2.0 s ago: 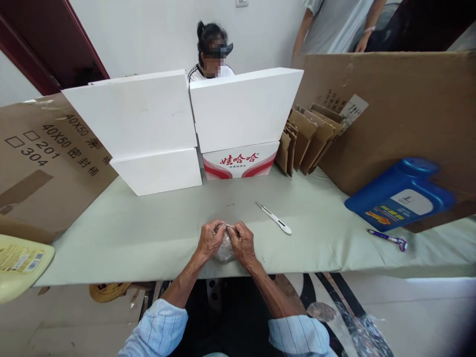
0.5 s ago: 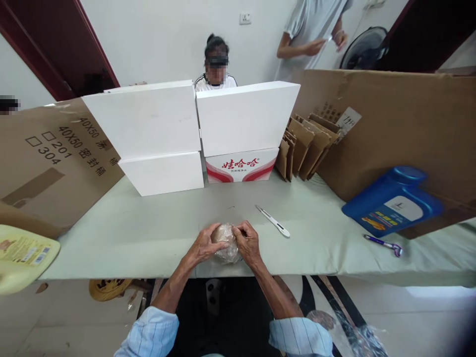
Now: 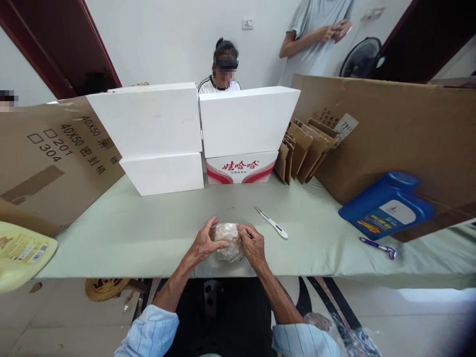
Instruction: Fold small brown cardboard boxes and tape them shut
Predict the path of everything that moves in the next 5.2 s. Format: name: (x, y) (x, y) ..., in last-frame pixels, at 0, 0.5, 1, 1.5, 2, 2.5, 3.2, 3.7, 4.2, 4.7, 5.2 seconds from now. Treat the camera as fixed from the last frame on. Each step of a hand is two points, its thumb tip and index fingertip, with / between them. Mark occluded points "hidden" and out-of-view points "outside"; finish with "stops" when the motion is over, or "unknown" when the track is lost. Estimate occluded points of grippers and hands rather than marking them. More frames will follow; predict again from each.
round bundle wrapped in clear plastic: (228, 242) (227, 242) (229, 236) (228, 242) (227, 247) (226, 252) (221, 249) (217, 253) (216, 256) (219, 251) (223, 249)
left hand: (230, 246)/(219, 218) (228, 241)/(231, 227) (228, 239)/(228, 222) (232, 246)/(239, 236) (226, 247)/(232, 245) (228, 248)/(233, 247) (211, 245)/(212, 236) (217, 244)/(216, 239) (215, 242)/(213, 238) (220, 249)/(214, 237) (223, 247)/(220, 234)
right hand: (239, 226)/(235, 232) (236, 228)/(230, 229) (236, 230)/(232, 230) (233, 241)/(231, 232) (233, 239)/(229, 243) (231, 241)/(236, 243) (226, 247)/(233, 252) (223, 253)/(225, 257) (222, 251)/(224, 241) (228, 239)/(225, 242) (230, 235)/(231, 243)

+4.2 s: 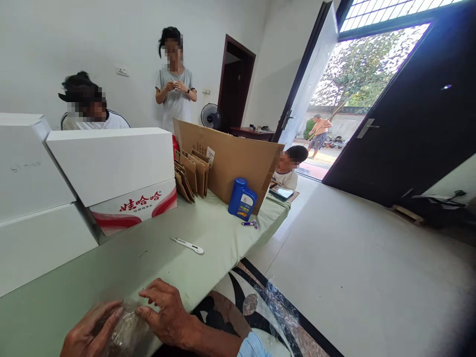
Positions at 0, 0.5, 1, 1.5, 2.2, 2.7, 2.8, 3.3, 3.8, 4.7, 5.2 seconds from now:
round bundle wrapped in clear plastic: (128, 329) (131, 318) (134, 311) (136, 310) (130, 316) (129, 319) (130, 318) (134, 315) (133, 307) (129, 299) (124, 301)
left hand: (121, 310)/(121, 304) (132, 313)/(122, 302) (133, 309)/(128, 293) (135, 309)/(131, 292) (128, 289)/(134, 281) (130, 282)/(136, 284) (131, 282)/(135, 287) (133, 284)/(138, 284) (128, 289)/(129, 284) (121, 292)/(113, 281) (122, 302)/(114, 284)
right hand: (133, 315)/(136, 298) (139, 292)/(136, 299) (139, 287)/(145, 294) (139, 289)/(145, 294) (138, 288)/(139, 299) (141, 286)/(144, 296) (141, 286)/(144, 296) (142, 286)/(145, 295) (144, 279)/(148, 290) (139, 274)/(139, 283) (139, 273)/(137, 276)

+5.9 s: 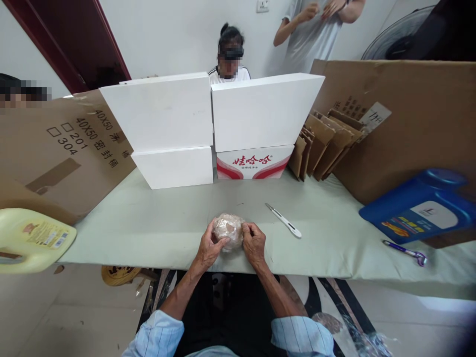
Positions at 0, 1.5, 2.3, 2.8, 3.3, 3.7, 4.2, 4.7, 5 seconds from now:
round bundle wrapped in clear plastic: (227, 232) (223, 242) (225, 243) (225, 248) stops
left hand: (230, 237)/(218, 218) (227, 243)/(232, 229) (228, 245)/(232, 227) (229, 230)/(229, 231) (227, 230)/(228, 233) stops
right hand: (244, 223)/(242, 231) (230, 229)/(224, 231) (229, 229)/(231, 233) (229, 228)/(229, 233) (231, 228)/(230, 234) (232, 228)/(232, 235) stops

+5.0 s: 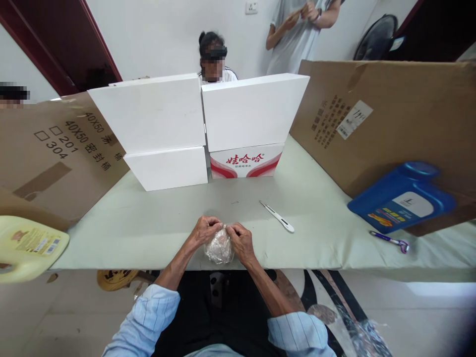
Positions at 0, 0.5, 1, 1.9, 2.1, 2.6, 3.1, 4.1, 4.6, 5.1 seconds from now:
round bundle wrapped in clear plastic: (219, 247) (220, 247) (221, 238) (222, 237) (221, 238) (219, 240) stops
left hand: (222, 225)/(221, 231) (222, 224)/(219, 229) (211, 223)/(212, 226) (223, 224)/(221, 224) (222, 223)/(223, 226) (219, 225)/(220, 226) (219, 229)/(223, 231) (218, 229)/(214, 236) (218, 229)/(218, 234) (218, 229)/(220, 228)
right hand: (227, 227)/(227, 235) (227, 229)/(226, 234) (235, 226)/(234, 233) (229, 234)/(229, 226) (225, 236)/(226, 228) (224, 239)/(224, 229) stops

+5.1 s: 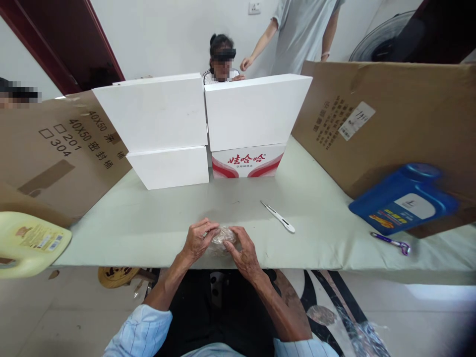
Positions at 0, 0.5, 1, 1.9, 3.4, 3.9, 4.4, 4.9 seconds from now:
left hand: (219, 228)/(220, 228) (217, 228)/(216, 237) (221, 228)/(218, 236) (224, 228)/(223, 234) (221, 225)/(223, 230) (224, 229)/(225, 230) (222, 230)/(226, 234) (226, 228)/(233, 230)

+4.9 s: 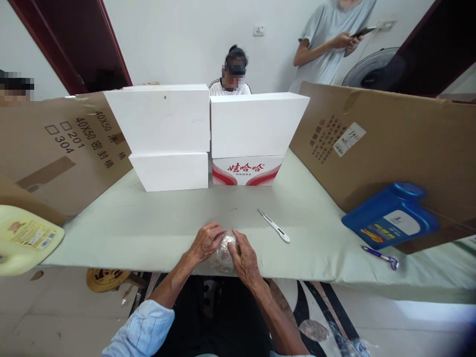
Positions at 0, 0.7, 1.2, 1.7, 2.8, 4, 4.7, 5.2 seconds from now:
left hand: (223, 234)/(229, 236) (223, 234)/(223, 232) (226, 235)/(225, 236) (226, 235)/(224, 236) (225, 233)/(223, 236) (214, 230)/(216, 233) (216, 231)/(218, 232) (214, 228)/(217, 228)
right hand: (230, 242)/(230, 230) (227, 241)/(226, 234) (228, 240)/(225, 237) (230, 241)/(224, 232) (223, 252)/(226, 234) (221, 251)/(224, 236) (226, 247)/(231, 232) (222, 240)/(230, 228)

